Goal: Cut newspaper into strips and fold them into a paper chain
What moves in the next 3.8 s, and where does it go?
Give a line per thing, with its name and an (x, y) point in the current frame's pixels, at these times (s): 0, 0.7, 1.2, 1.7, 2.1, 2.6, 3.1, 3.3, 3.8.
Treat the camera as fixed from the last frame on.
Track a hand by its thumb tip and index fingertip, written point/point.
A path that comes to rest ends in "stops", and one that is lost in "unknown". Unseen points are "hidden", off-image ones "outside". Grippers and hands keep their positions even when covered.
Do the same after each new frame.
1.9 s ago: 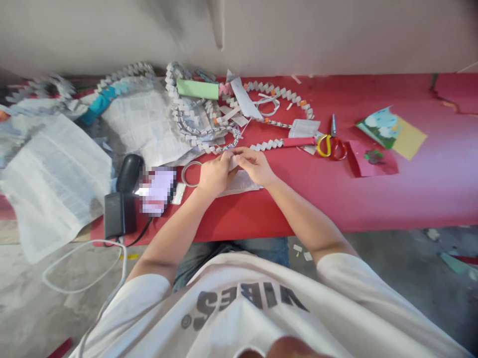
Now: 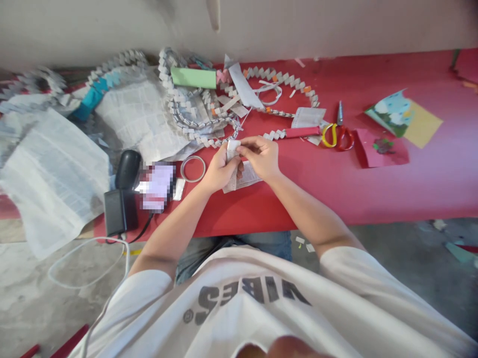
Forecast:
newspaper strip: (232, 157) (231, 162) (232, 161) (232, 163) (231, 164) (232, 162) (236, 157) (237, 155) (240, 150)
left hand: (242, 156)/(240, 148) (231, 149)/(242, 147) (228, 147)/(229, 143) (228, 148)/(231, 146) (229, 148)/(233, 146) (231, 148)/(233, 149) (238, 149)/(237, 155) (239, 148)/(238, 157) (243, 152)/(242, 160)
right hand: (237, 148)/(238, 143) (239, 151)/(235, 150) (238, 148)/(236, 151) (239, 149)/(236, 152) (238, 151)/(238, 153) (238, 150)/(240, 154) (245, 138)/(251, 150) (249, 135)/(252, 147) (253, 131)/(254, 142)

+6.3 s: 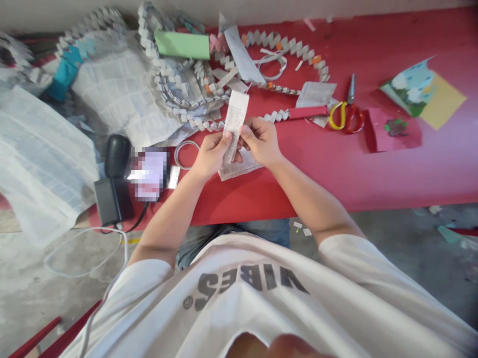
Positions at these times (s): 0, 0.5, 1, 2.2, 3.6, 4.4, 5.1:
newspaper strip: (234, 125) (232, 128) (227, 126) (208, 112) (211, 112) (208, 120) (219, 110)
left hand: (232, 129)/(237, 147) (234, 136)/(232, 155) (228, 132)/(224, 153) (226, 129)/(224, 143) (230, 133)/(226, 133) (208, 118)/(218, 125) (179, 104)/(194, 105)
right hand: (244, 125)/(242, 137) (239, 130)/(241, 142) (233, 139)/(235, 147) (226, 145)/(231, 153) (230, 139)/(235, 145) (228, 145)/(235, 150) (230, 144)/(240, 150)

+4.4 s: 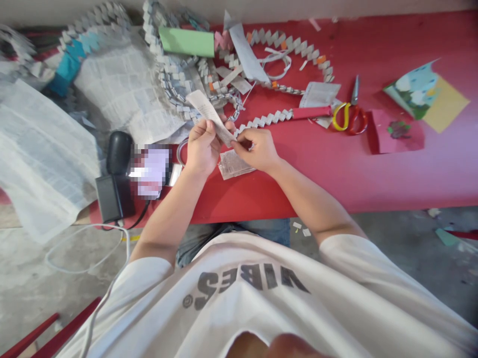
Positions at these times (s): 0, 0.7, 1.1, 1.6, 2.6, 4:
newspaper strip: (212, 117) (224, 108) (223, 113) (250, 121) (236, 118) (240, 138)
left hand: (213, 115)/(222, 123) (184, 101)/(199, 102) (223, 121)/(223, 128) (242, 143)/(238, 147) (221, 120)/(220, 127) (237, 145)/(238, 143)
right hand: (232, 144)/(239, 149) (233, 142)/(244, 149) (230, 144)/(239, 148) (251, 117)/(255, 130) (254, 113)/(253, 115) (254, 127)/(252, 132)

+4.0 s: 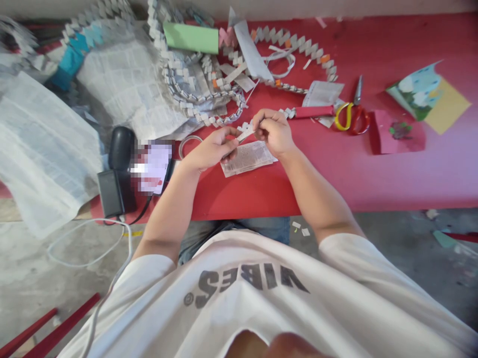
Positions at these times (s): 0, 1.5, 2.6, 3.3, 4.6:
newspaper strip: (243, 135) (247, 129) (253, 127) (252, 120) (241, 124)
left hand: (240, 142)/(241, 141) (245, 135)/(243, 148) (245, 138)/(241, 151) (243, 134)/(243, 147) (233, 129)/(230, 132)
right hand: (258, 124)/(255, 129) (243, 130)/(247, 130) (271, 96)/(264, 116) (244, 122)/(249, 129) (252, 119)/(257, 118)

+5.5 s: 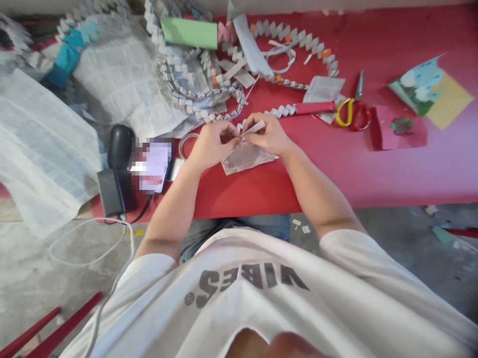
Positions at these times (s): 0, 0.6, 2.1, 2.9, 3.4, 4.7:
newspaper strip: (245, 133) (245, 143) (242, 131) (247, 123) (251, 117) (250, 125)
left hand: (242, 141)/(238, 140) (243, 144)/(236, 145) (242, 138)/(239, 140) (235, 136)/(238, 146) (235, 133)/(242, 140) (238, 136)/(243, 137)
right hand: (242, 139)/(245, 136) (245, 140)/(249, 135) (240, 124)/(244, 134) (237, 125)/(240, 128) (247, 112)/(248, 124) (246, 123)/(248, 126)

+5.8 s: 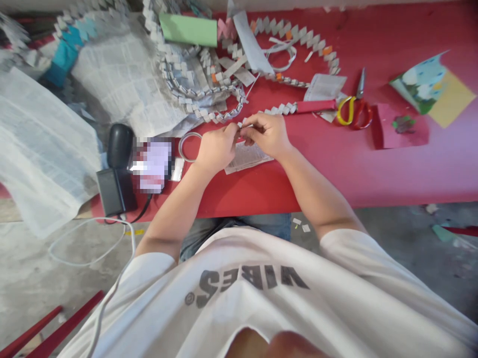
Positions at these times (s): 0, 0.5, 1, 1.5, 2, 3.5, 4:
newspaper strip: (242, 129) (242, 132) (245, 124) (254, 96) (218, 107) (234, 126) (237, 124)
left hand: (234, 135)/(237, 135) (235, 137)/(234, 138) (224, 136)/(226, 134) (210, 107)/(218, 115) (232, 114)/(232, 128) (211, 105)/(217, 113) (208, 106)/(218, 116)
right hand: (241, 131)/(241, 130) (242, 133)/(242, 136) (256, 118)/(256, 123) (277, 102)/(270, 99) (243, 142)/(230, 137) (257, 124)/(247, 128) (263, 111)/(254, 118)

